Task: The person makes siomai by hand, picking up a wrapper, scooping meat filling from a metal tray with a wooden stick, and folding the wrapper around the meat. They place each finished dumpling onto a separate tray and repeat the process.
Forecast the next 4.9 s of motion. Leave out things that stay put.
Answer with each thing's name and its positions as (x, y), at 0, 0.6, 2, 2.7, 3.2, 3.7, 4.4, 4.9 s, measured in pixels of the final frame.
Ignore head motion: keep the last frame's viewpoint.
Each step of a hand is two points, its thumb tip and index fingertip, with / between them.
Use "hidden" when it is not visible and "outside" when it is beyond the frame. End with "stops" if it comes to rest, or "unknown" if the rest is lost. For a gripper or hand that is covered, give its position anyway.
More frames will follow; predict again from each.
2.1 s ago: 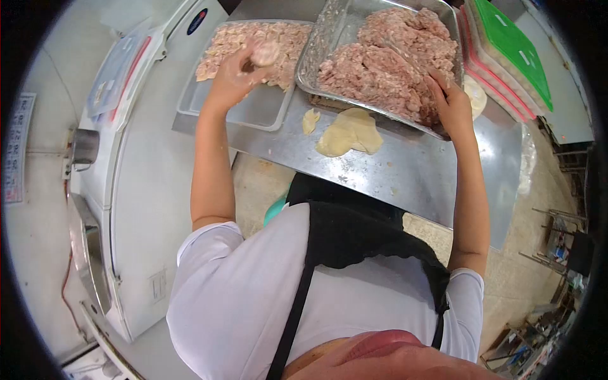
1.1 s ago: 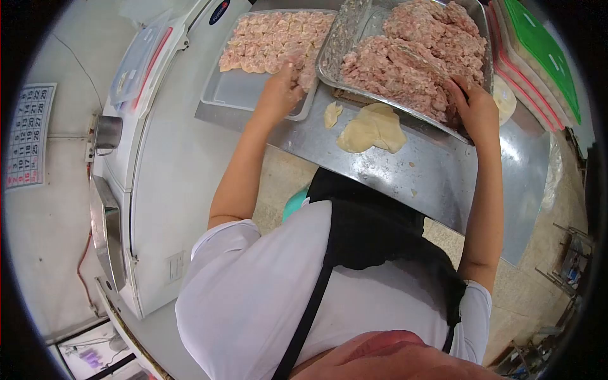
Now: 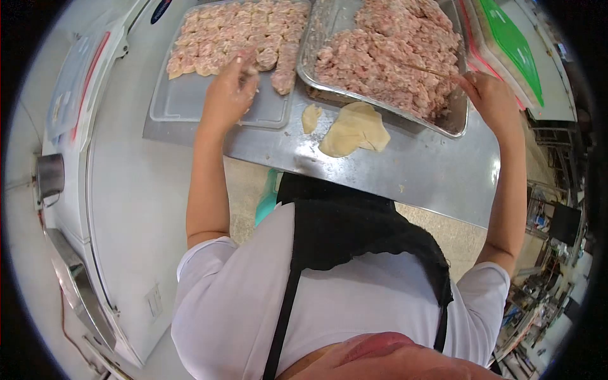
wooden stick: (429, 70) hidden (435, 87) (429, 77) (418, 91) (436, 95) (430, 94) (422, 83)
siomai wrapper with meat filling: hidden hidden (388, 97) (380, 59) (362, 49) (379, 62) (397, 71) (369, 57)
small yellow wrapper scrap: hidden hidden hidden hidden (411, 126) (410, 167) stops
left hand: (258, 74)/(254, 43) (384, 65)/(362, 46) (386, 71)/(392, 74) (346, 18)/(381, 22) (338, 23)/(367, 22) (344, 20)/(389, 31) (421, 110)/(440, 69) (385, 72)/(383, 46)
right hand: (461, 77)/(469, 79) (456, 108)/(461, 112) (448, 105)/(441, 115) (448, 109)/(452, 98) (426, 134)/(432, 135) (465, 118)/(470, 114) (462, 127)/(454, 116) (447, 101)/(446, 94)

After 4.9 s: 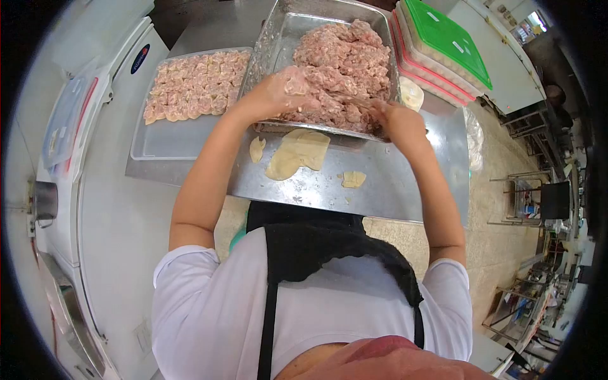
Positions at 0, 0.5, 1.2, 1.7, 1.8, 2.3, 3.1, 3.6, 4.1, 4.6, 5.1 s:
wooden stick: (350, 100) (342, 95) (337, 73) (337, 72) (336, 71) (341, 66) (370, 134) (378, 121) hidden hidden hidden
siomai wrapper with meat filling: (297, 87) (307, 92) (229, 65) (197, 125) (209, 122) (214, 122) stops
siomai wrapper with meat filling: hidden hidden hidden hidden hidden hidden hidden (308, 148) (284, 142) (283, 158) (279, 162)
left hand: (307, 97)/(305, 75) (321, 109)/(317, 85) (244, 75)/(234, 55) (204, 127)/(186, 100) (214, 128)/(196, 93) (213, 131)/(205, 98) (181, 127)/(169, 117) (315, 160)/(318, 152) (283, 138)/(281, 130) (279, 155)/(283, 146) (271, 157)/(282, 151)
right hand: (374, 109)/(376, 103) (369, 113)/(369, 102) (350, 89)/(350, 82) (356, 88)/(356, 83) (357, 89)/(356, 83) (358, 87)/(359, 83) (387, 138)/(400, 137) (388, 114)/(405, 115) (354, 118)/(373, 122) (305, 112)/(320, 111) (294, 112)/(313, 117)

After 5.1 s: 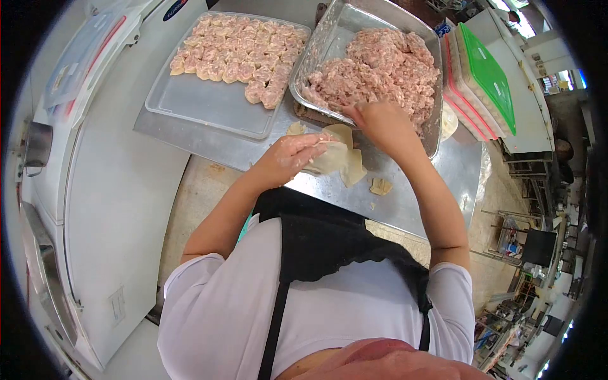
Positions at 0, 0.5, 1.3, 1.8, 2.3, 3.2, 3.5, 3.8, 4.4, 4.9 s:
wooden stick: hidden hidden (380, 83) (392, 98) (407, 89) (407, 115) (400, 114) (407, 98) (404, 89) (399, 84)
siomai wrapper with meat filling: (329, 155) (333, 171) (360, 61) (351, 75) (372, 63) (369, 80) (381, 98) (371, 84) (222, 64) (240, 88)
left hand: (323, 148)/(332, 144) (333, 167)/(336, 155) (335, 35)/(356, 33) (318, 42)/(352, 48) (382, 75)/(377, 30) (380, 106)/(373, 68) (391, 131)/(402, 94) (377, 106)/(370, 78) (233, 80)/(226, 64) (244, 95)/(231, 55)
right hand: (351, 107)/(366, 117) (374, 118)/(386, 126) (389, 92)/(380, 90) (414, 120)/(417, 111) (428, 114)/(416, 116) (428, 128)/(428, 119) (426, 134)/(421, 121) (433, 124)/(434, 111) (413, 103)/(410, 97) (414, 105)/(411, 97)

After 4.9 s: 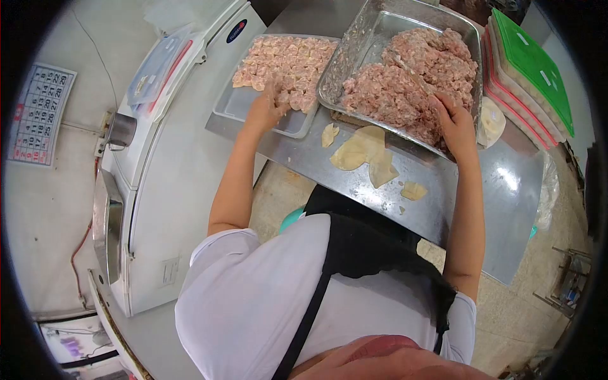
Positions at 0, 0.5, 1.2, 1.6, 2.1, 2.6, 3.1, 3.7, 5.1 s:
wooden stick: (416, 78) (406, 89) (404, 98) (377, 102) (410, 80) (404, 113) (374, 83) (380, 86) (430, 90)
siomai wrapper with meat filling: hidden hidden (349, 145) (336, 139) (359, 111) (383, 95) (360, 79) (349, 78) (355, 76)
left hand: (285, 102)/(270, 70) (288, 105)/(283, 78) (350, 155)/(355, 147) (336, 129)/(348, 122) (359, 104)/(369, 92) (346, 70)/(384, 67) (319, 53)/(359, 51) (368, 100)/(380, 64) (374, 95)/(374, 66)
right hand: (435, 98)/(435, 91) (432, 100)/(435, 109) (418, 99)/(433, 103) (390, 99)/(410, 110) (425, 101)/(420, 113) (421, 125)/(426, 112) (407, 109)/(412, 99) (416, 117)/(416, 108) (452, 115)/(457, 113)

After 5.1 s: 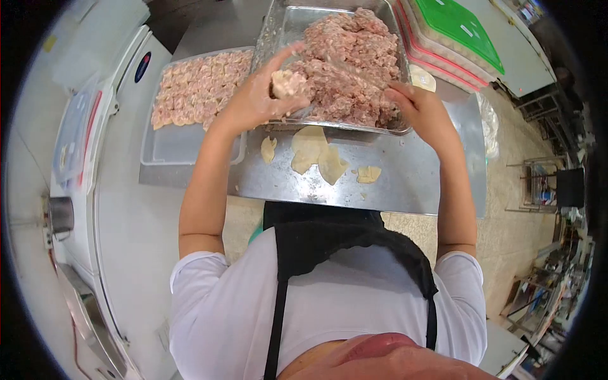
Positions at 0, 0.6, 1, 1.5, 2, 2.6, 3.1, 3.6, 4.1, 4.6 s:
wooden stick: (363, 76) (354, 79) (343, 81) (321, 101) (341, 76) (338, 70) (330, 122) (334, 115) (354, 99) (384, 74)
siomai wrapper with meat filling: (288, 85) (306, 81) (303, 79) (283, 95) (191, 137) (200, 126) stops
siomai wrapper with meat filling: hidden hidden hidden hidden hidden hidden (307, 147) (300, 145) (335, 144) (337, 92)
left hand: (311, 99)/(302, 68) (325, 95)/(320, 72) (324, 96)/(316, 71) (299, 111)/(296, 82) (195, 144)/(181, 124) (207, 127)/(187, 97) (306, 149)/(309, 136) (293, 135)/(293, 130) (327, 140)/(328, 134) (333, 83)/(335, 74)
right hand: (391, 95)/(393, 90) (389, 93)/(389, 78) (385, 97)/(384, 83) (361, 112)/(358, 100) (359, 85)/(359, 78) (362, 85)/(362, 83) (375, 119)/(378, 117) (353, 107)/(365, 116) (370, 106)/(381, 109) (401, 89)/(385, 99)

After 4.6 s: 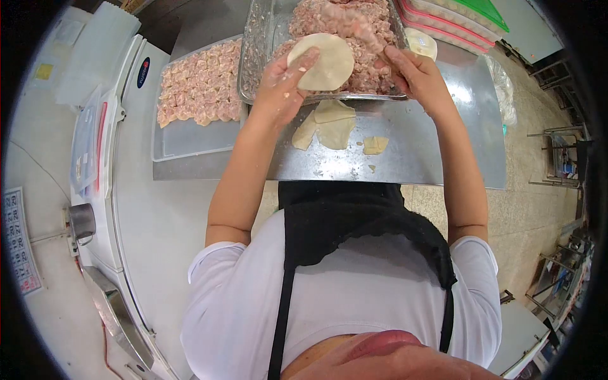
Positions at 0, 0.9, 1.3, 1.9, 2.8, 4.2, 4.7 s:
wooden stick: (369, 36) (325, 65) (312, 53) (341, 54) (354, 81) (369, 39) (358, 62)
siomai wrapper with meat filling: (321, 62) (257, 63) (271, 58) (285, 39) (316, 58) (300, 48) (309, 57)
left hand: (313, 53)/(316, 44) (232, 56)/(245, 42) (225, 55)/(263, 36) (313, 60)/(308, 21) (340, 79)/(336, 53) (335, 57)/(328, 41) (319, 64)/(318, 43)
right hand: (389, 48)/(377, 62) (351, 67)/(356, 75) (344, 60)/(344, 53) (383, 67)/(378, 68) (393, 99)/(386, 86) (407, 65)/(406, 58) (377, 76)/(375, 68)

